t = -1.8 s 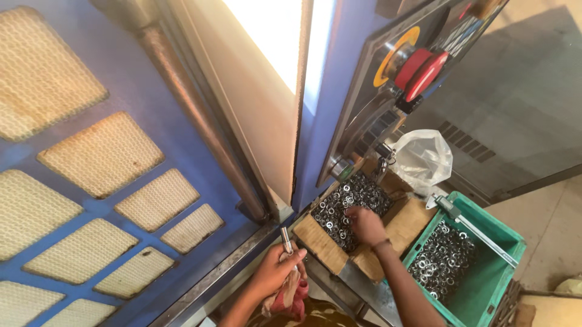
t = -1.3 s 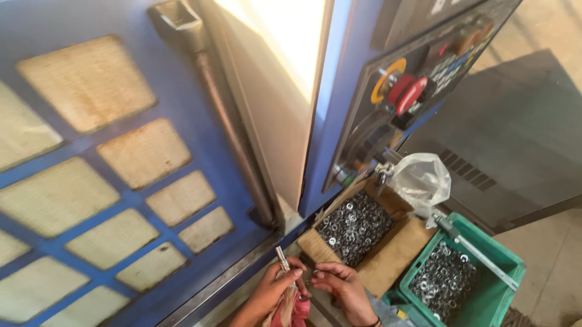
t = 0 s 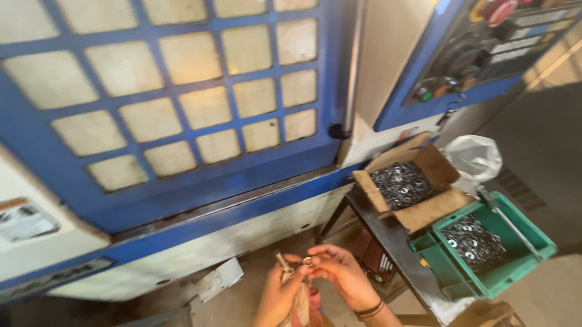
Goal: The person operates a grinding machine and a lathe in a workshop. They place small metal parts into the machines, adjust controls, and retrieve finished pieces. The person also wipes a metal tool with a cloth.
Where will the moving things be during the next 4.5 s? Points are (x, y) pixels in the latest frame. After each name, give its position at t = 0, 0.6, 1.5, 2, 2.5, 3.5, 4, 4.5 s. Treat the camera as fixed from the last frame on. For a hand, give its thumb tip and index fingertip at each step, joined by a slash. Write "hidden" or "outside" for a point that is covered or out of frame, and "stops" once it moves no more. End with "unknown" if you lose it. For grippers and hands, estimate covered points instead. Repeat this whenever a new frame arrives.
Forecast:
steel plug gauge rod: (285, 266) (279, 272) (278, 264) (277, 263) (278, 264) (268, 265) (270, 262) (258, 243)
red and beige cloth rag: (304, 307) (300, 314) (297, 304) (295, 303) (294, 309) (294, 296) (301, 279) (291, 266)
small metal ring: (308, 262) (305, 270) (305, 267) (306, 263) (304, 265) (307, 257) (303, 252) (307, 244)
left hand: (303, 268)/(303, 267) (300, 275)/(298, 275) (296, 268)/(292, 267) (291, 263)/(290, 266) (294, 265)/(291, 267) (281, 260)/(281, 263) (279, 257)/(288, 257) (280, 243)/(274, 233)
right hand: (318, 258)/(310, 252) (314, 268)/(307, 262) (312, 263)/(307, 257) (322, 250)/(310, 257) (318, 261)/(308, 256) (314, 265)/(305, 258) (325, 252)/(314, 240) (333, 245)/(319, 232)

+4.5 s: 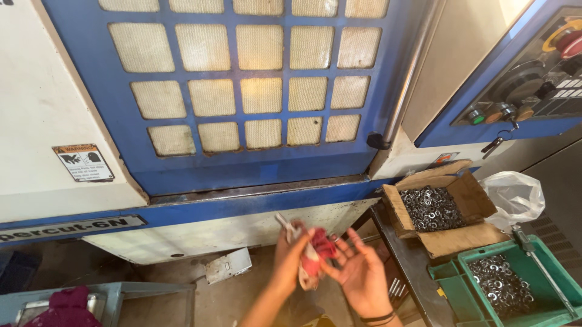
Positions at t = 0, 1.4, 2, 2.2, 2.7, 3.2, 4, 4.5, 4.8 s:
steel plug gauge rod: (287, 227) (294, 226) (307, 232) (311, 236) (326, 244) (335, 252) stops
red and beige cloth rag: (315, 256) (314, 270) (322, 281) (321, 285) (318, 295) (320, 297) (316, 299) stops
small metal ring: (334, 238) (338, 241) (348, 247) (348, 248) (346, 248) (351, 247) (345, 248) stops
left hand: (309, 231)/(303, 222) (312, 237)/(311, 232) (326, 246)/(324, 244) (330, 248)/(326, 245) (331, 246)/(330, 242) (334, 252)/(335, 251) (335, 258)/(333, 255) stops
right hand: (361, 243)/(347, 230) (365, 246)/(346, 236) (363, 250)/(354, 240) (358, 255)/(354, 243) (356, 252)/(352, 242) (361, 253)/(356, 241) (351, 256)/(347, 242) stops

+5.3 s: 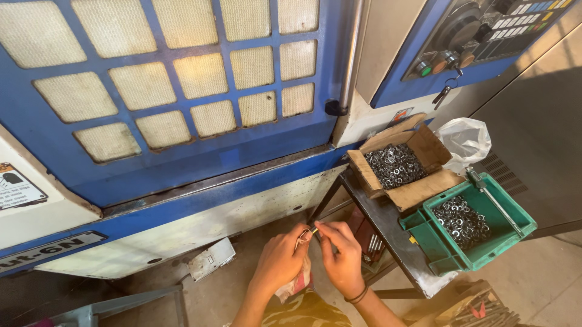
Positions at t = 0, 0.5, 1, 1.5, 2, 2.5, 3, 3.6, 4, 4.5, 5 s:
small metal ring: (316, 228) (320, 227) (323, 224) (324, 227) (326, 233) (326, 233) (325, 234) (324, 233) (329, 229) stops
right hand: (322, 234)/(318, 222) (323, 233)/(321, 222) (330, 229)/(325, 217) (331, 234)/(324, 223) (332, 240)/(325, 226) (332, 239)/(324, 227) (331, 242)/(324, 230) (330, 240)/(323, 227) (337, 232)/(330, 218) stops

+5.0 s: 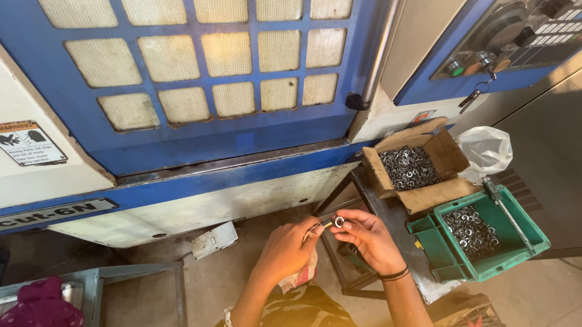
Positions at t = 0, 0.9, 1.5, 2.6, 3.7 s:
right hand: (348, 223)/(339, 213) (342, 231)/(338, 219) (341, 233)/(336, 220) (344, 227)/(338, 215) (338, 224)/(332, 217)

